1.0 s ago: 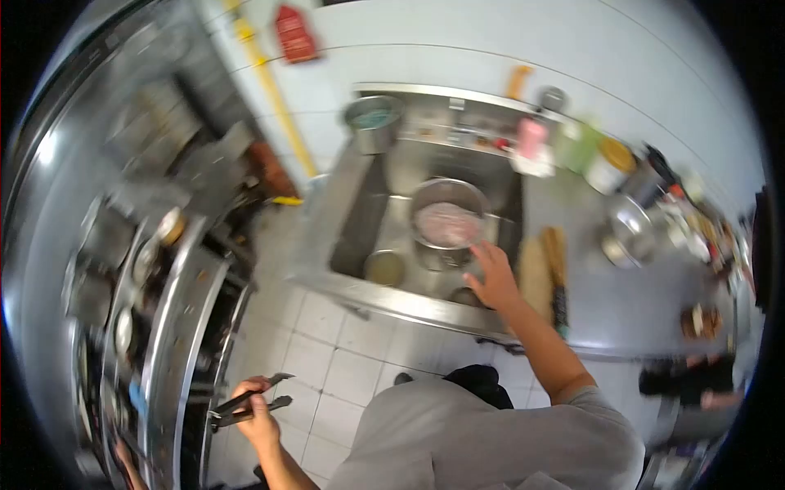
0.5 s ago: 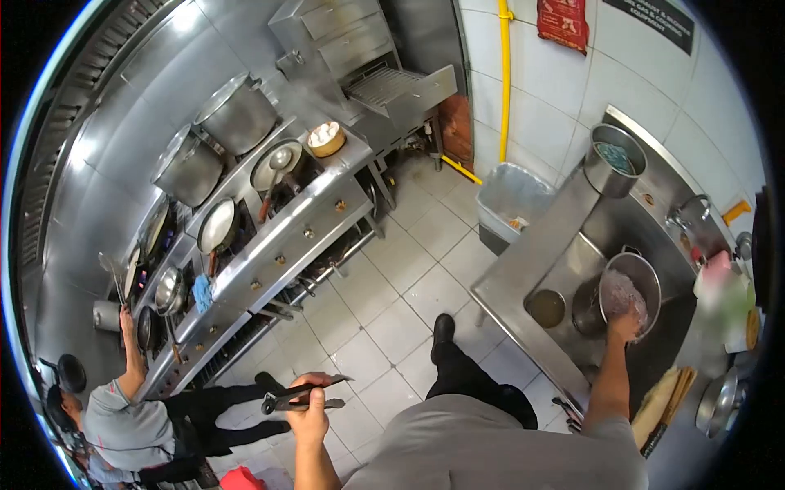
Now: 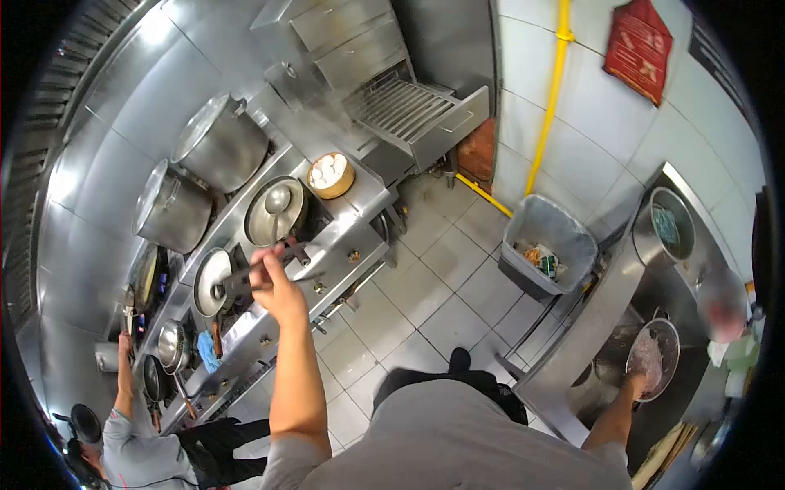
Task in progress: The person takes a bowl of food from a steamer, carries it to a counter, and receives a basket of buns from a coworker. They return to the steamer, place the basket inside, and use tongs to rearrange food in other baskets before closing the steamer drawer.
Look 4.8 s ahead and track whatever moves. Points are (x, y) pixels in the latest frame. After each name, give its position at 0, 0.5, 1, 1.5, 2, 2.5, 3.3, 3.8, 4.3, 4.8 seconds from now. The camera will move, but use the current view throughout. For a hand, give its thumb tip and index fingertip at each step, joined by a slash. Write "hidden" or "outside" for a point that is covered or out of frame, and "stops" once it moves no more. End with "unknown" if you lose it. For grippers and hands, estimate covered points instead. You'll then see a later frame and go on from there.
metal tongs: (261, 267) (289, 175) (296, 172) (282, 156) (347, 93) (306, 146) (294, 183) (367, 130) outside (630, 13)
bamboo basket of buns: (330, 175) (330, 175) (330, 175) (321, 156) (386, 107) (383, 88) hidden hidden hidden hidden
slatted steel steamer drawer: (417, 118) (417, 118) (417, 118) (417, 118) (417, 118) (421, 111) (381, 96) stops
left hand: (266, 252)/(271, 250) (292, 162)/(296, 164) (299, 158)/(303, 163) (285, 137)/(290, 144) (352, 76)/(357, 85) (311, 132)/(315, 140) (300, 169)/(303, 178) (371, 116)/(360, 101) (368, 135)/(367, 124) (374, 132)/(375, 120)
right hand: (640, 366)/(644, 369) (636, 338)/(640, 358) (493, 167)/(502, 151) (452, 122)/(453, 142) (455, 122)/(460, 134) (445, 109)/(448, 123) (379, 81)/(382, 93) (363, 132)/(358, 122) (614, 17)/(625, 40) (636, 37)/(656, 37)

